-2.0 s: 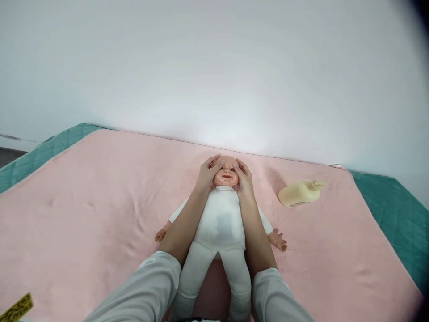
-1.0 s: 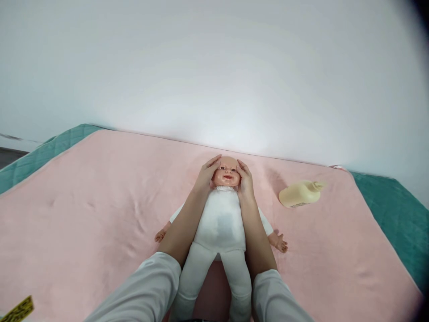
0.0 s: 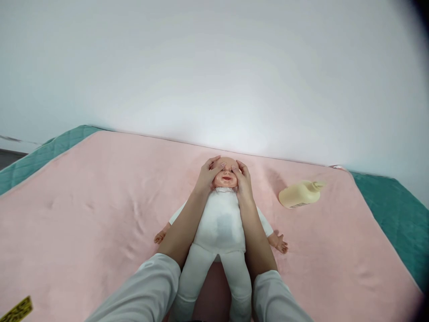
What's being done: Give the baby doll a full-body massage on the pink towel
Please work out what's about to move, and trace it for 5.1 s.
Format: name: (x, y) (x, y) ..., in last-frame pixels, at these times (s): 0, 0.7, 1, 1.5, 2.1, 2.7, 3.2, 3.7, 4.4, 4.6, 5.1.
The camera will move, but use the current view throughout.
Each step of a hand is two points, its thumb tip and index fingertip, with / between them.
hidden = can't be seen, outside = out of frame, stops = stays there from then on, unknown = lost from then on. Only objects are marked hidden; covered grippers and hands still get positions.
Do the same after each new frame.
left hand: (224, 163)/(221, 157) (223, 162)/(221, 157) (221, 163)/(221, 156) (217, 164)/(219, 156) (218, 162)/(219, 156) (227, 180)/(217, 161) (227, 186)/(215, 163) (221, 181)/(215, 164) (226, 183)/(215, 163) (227, 184)/(216, 163) (224, 182)/(215, 163)
right hand: (233, 166)/(236, 162) (235, 165)/(237, 162) (236, 166)/(237, 161) (237, 168)/(237, 161) (238, 165)/(237, 161) (231, 184)/(241, 166) (228, 185)/(240, 167) (233, 183)/(240, 167) stops

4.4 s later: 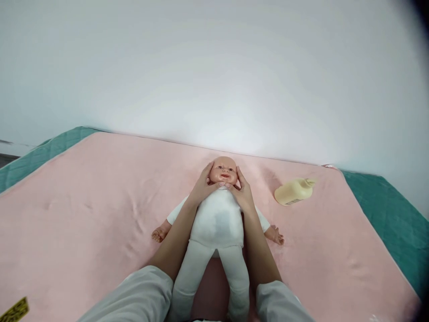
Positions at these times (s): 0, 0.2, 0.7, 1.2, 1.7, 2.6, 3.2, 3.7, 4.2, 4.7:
left hand: (224, 181)/(213, 162) (225, 183)/(213, 162) (222, 181)/(213, 163) (215, 173)/(212, 164) (215, 172)/(212, 163) (221, 181)/(212, 163) (220, 179)/(212, 163) (224, 183)/(213, 163) (223, 183)/(213, 163) (220, 179)/(213, 163)
right hand: (226, 182)/(238, 167) (225, 183)/(237, 166) (228, 182)/(237, 166) (235, 181)/(239, 166) (236, 180)/(239, 166) (229, 182)/(238, 165) stops

